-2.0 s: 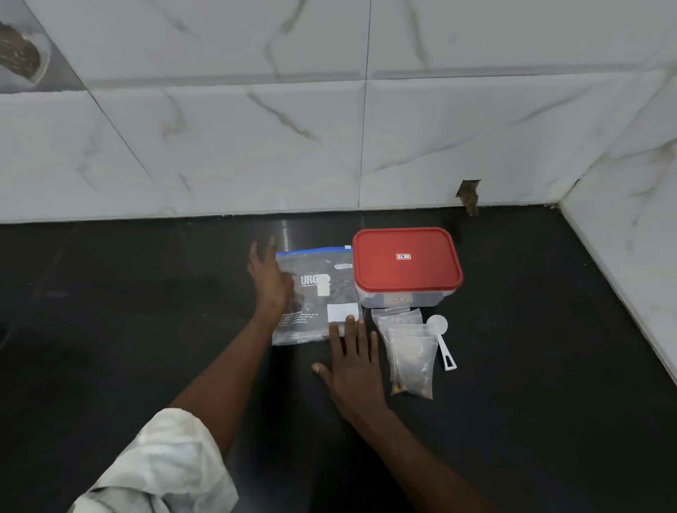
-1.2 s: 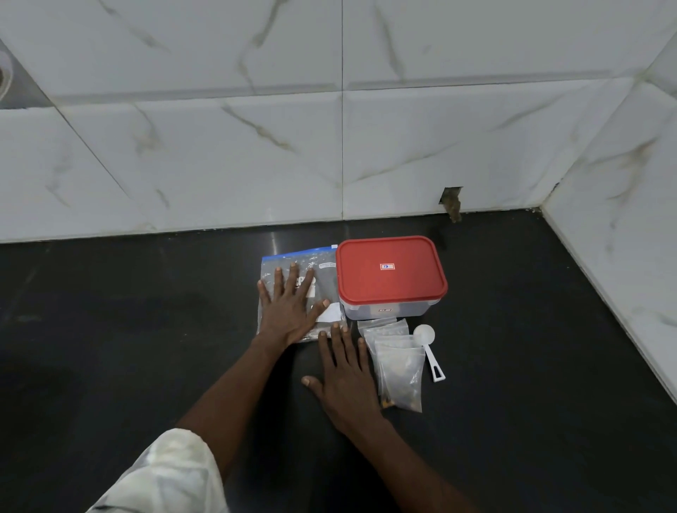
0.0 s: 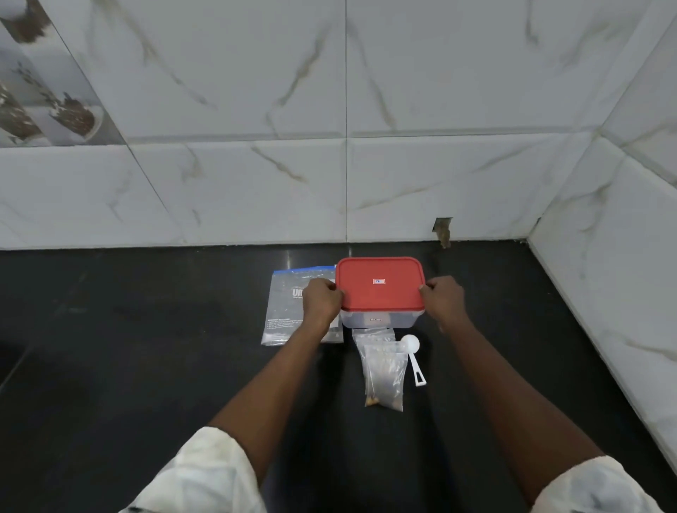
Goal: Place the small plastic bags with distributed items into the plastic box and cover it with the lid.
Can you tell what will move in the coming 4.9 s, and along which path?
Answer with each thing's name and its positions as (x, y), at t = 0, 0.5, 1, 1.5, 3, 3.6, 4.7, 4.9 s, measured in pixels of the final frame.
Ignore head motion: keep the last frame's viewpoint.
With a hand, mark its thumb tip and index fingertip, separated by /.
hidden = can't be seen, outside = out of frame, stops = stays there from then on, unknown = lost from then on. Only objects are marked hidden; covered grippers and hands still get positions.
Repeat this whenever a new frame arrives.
red plastic lid: (381, 283) (377, 273) (300, 366) (305, 374) stops
small clear bags of whitish contents: (385, 376) (385, 376) (385, 376) (385, 376) (375, 343) (358, 334) (393, 296) (397, 297)
left hand: (335, 296)/(338, 302) (322, 264)/(326, 287) (245, 370)/(247, 369) (261, 387)/(256, 378) (365, 334)/(358, 353) (353, 334)/(353, 338) (381, 296)/(379, 297) (384, 297)/(379, 296)
right hand: (426, 289)/(424, 301) (423, 282)/(421, 277) (355, 359)/(345, 347) (350, 380)/(343, 375) (388, 333)/(391, 331) (370, 329)/(369, 331) (437, 312)/(435, 304) (427, 306)/(425, 299)

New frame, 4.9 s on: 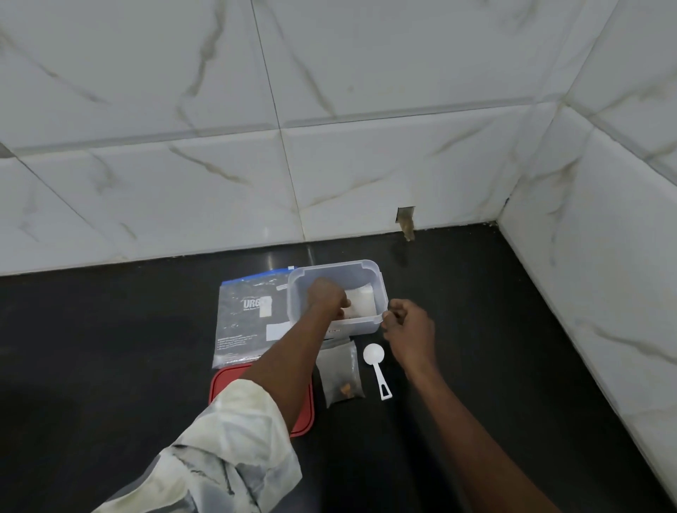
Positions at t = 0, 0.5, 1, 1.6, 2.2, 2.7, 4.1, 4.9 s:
small clear bags of whitish contents: (359, 301) (338, 313) stops
small clear bags with orange pieces: (341, 372) (339, 371) (346, 381) (341, 371) (322, 373) (321, 388) (311, 359) (304, 306)
left hand: (345, 302)/(340, 301) (295, 313)/(301, 311) (310, 353)/(311, 364) (313, 361)/(311, 366) (320, 354)/(323, 353) (315, 367)/(304, 331) (319, 345)/(321, 341) (293, 315)/(285, 299)
right hand: (388, 313)/(386, 304) (349, 359)/(355, 357) (363, 381)/(357, 381) (358, 367)/(355, 368) (335, 353)/(334, 355) (339, 358)/(334, 352) (337, 342)/(331, 342) (330, 312)/(335, 305)

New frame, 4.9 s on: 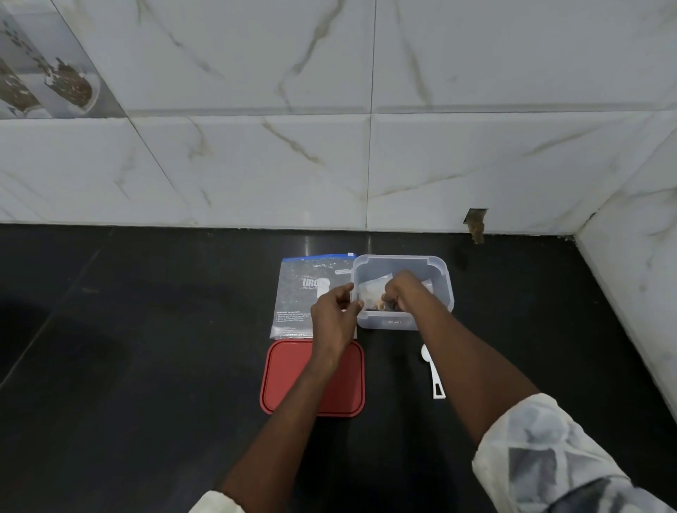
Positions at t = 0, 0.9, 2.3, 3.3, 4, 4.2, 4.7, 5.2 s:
red plastic lid: (312, 378) (312, 378) (312, 378) (312, 378) (327, 339) (381, 272) (412, 275) (401, 278)
small clear bags with orange pieces: (374, 293) (368, 300) (389, 308) (389, 308) (389, 308) (389, 308) (389, 308) hidden
left hand: (357, 301)/(349, 284) (358, 303)/(349, 288) (375, 300)/(387, 290) (305, 295)/(314, 298) (268, 314)/(266, 342) (317, 235)/(324, 270) (368, 288)/(369, 283) (351, 294)/(362, 282)
right hand: (387, 304)/(392, 298) (374, 305)/(373, 296) (414, 295)/(407, 285) (414, 305)/(412, 307) (383, 333)/(381, 331) (435, 255)/(427, 267) (466, 273)/(461, 269) (450, 289)/(447, 276)

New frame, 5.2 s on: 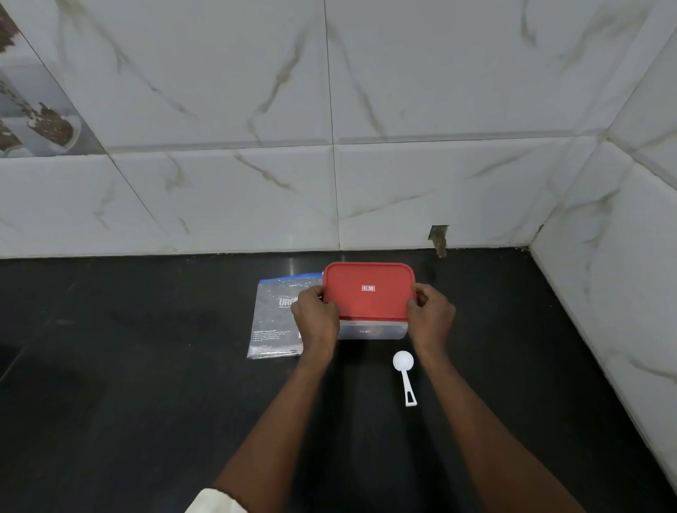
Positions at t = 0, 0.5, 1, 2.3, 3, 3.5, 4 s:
white measuring spoon: (405, 376) (405, 376) (405, 376) (405, 376) (407, 291) (403, 291) (401, 291)
left hand: (322, 309)/(333, 297) (323, 303)/(320, 295) (337, 283)/(336, 264) (331, 302)/(326, 287) (339, 311)/(330, 298) (339, 312)/(332, 298) (339, 328)/(338, 306)
right hand: (414, 299)/(411, 287) (418, 303)/(413, 289) (390, 283)/(400, 260) (411, 354)/(417, 365) (414, 298)/(410, 303) (411, 292)/(412, 293) (409, 291)/(412, 290)

